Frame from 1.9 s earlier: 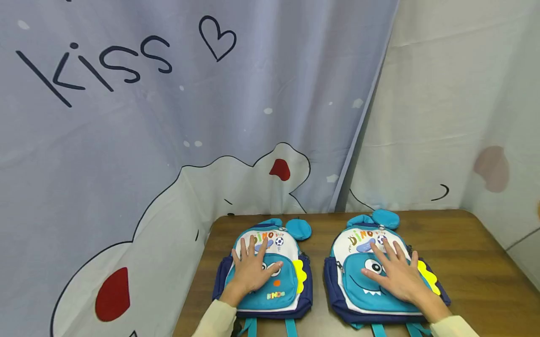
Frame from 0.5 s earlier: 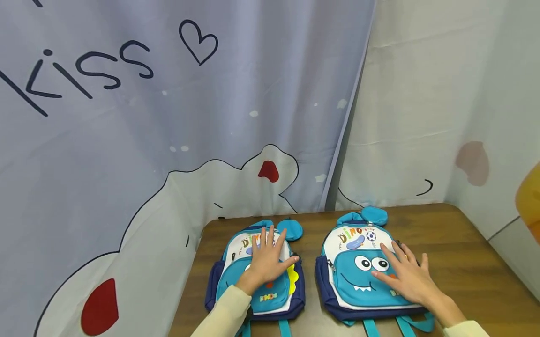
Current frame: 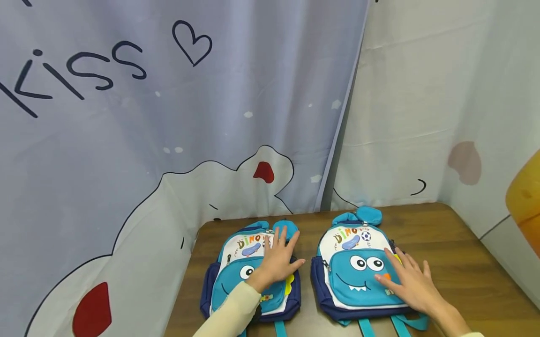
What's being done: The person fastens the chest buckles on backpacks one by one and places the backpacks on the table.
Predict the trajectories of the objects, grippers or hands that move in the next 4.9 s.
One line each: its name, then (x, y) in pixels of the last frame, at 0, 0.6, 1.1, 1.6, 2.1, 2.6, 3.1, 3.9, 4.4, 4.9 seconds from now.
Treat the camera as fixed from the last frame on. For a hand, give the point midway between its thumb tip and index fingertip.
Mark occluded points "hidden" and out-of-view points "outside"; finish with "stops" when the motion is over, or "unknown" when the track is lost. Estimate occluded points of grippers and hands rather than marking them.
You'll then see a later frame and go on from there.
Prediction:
right hand: (375, 260) (387, 262) (392, 263) (398, 266) (403, 271) (406, 270) (403, 270) (400, 277) (405, 282) (404, 282)

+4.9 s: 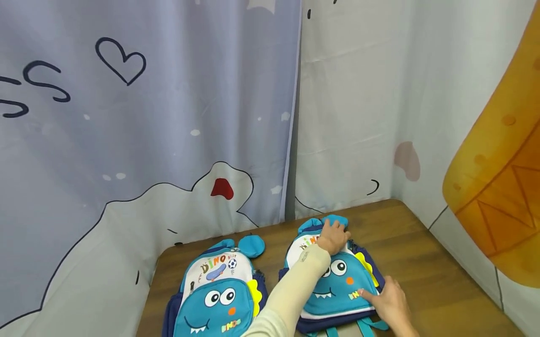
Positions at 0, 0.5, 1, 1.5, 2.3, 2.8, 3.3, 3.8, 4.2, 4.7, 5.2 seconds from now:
larger blue dinosaur backpack: (332, 276) (331, 274) (329, 270) (330, 271) (331, 263) (326, 264) (321, 267) (323, 271) (324, 268) (324, 270) (322, 272)
left hand: (341, 237) (334, 230) (321, 217) (309, 219) (292, 217) (287, 219) (285, 226) (284, 243) (283, 248) (285, 249) (295, 252)
right hand: (367, 283) (362, 278) (355, 264) (349, 261) (329, 266) (314, 273) (301, 291) (296, 303) (295, 306) (286, 311) (304, 284)

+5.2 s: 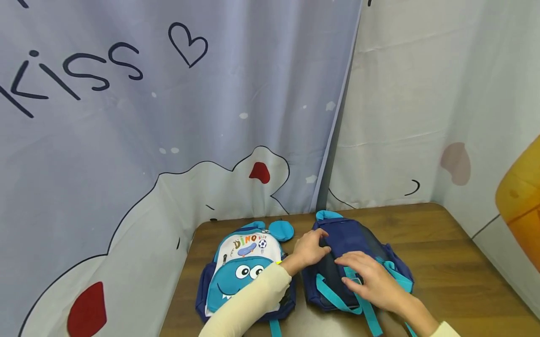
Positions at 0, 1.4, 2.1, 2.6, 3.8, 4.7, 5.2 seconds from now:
left hand: (325, 241) (367, 264) (368, 268) (362, 262) (338, 266) (344, 263) (346, 264)
right hand: (334, 270) (369, 263) (366, 267) (364, 269) (355, 275) (359, 268) (357, 266)

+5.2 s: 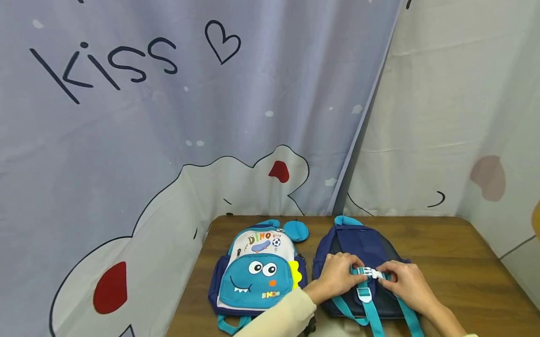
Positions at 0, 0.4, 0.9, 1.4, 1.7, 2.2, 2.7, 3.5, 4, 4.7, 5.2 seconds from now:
left hand: (361, 270) (361, 272) (364, 274) (367, 276) (369, 271) (369, 272) (350, 267) (316, 252) (303, 251) (292, 248) (292, 251)
right hand: (373, 274) (373, 274) (372, 274) (372, 273) (371, 274) (370, 275) (359, 274) (319, 267) (306, 270) (297, 269) (294, 276)

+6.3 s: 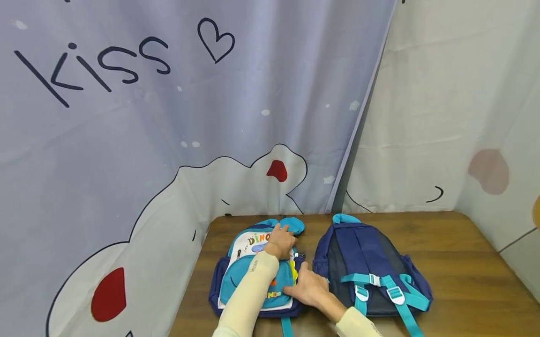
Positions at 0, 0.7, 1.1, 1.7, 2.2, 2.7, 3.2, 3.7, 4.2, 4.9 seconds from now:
smaller blue dinosaur backpack: (260, 269) (261, 268) (263, 268) (268, 268) (268, 265) (274, 261) (267, 258) (257, 258) (259, 260) (265, 270)
left hand: (289, 248) (284, 242) (283, 232) (278, 224) (268, 216) (258, 214) (251, 210) (237, 210) (231, 230) (233, 248)
right hand: (290, 275) (284, 277) (280, 267) (277, 260) (267, 256) (255, 258) (246, 259) (232, 274) (238, 288) (229, 317)

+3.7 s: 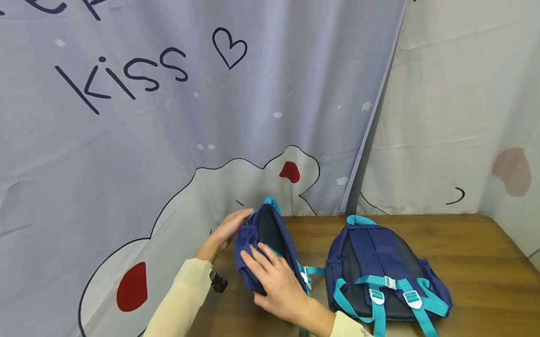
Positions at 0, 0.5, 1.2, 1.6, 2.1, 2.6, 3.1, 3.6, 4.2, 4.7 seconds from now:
smaller blue dinosaur backpack: (270, 256) (272, 259) (278, 269) stops
left hand: (250, 210) (244, 229) (247, 247) (250, 247) (260, 244) (280, 256) (288, 266) (289, 275) (281, 270) (274, 266)
right hand: (246, 271) (252, 285) (243, 314) (245, 317) (251, 315) (281, 290) (292, 281) (294, 278) (290, 278) (287, 282)

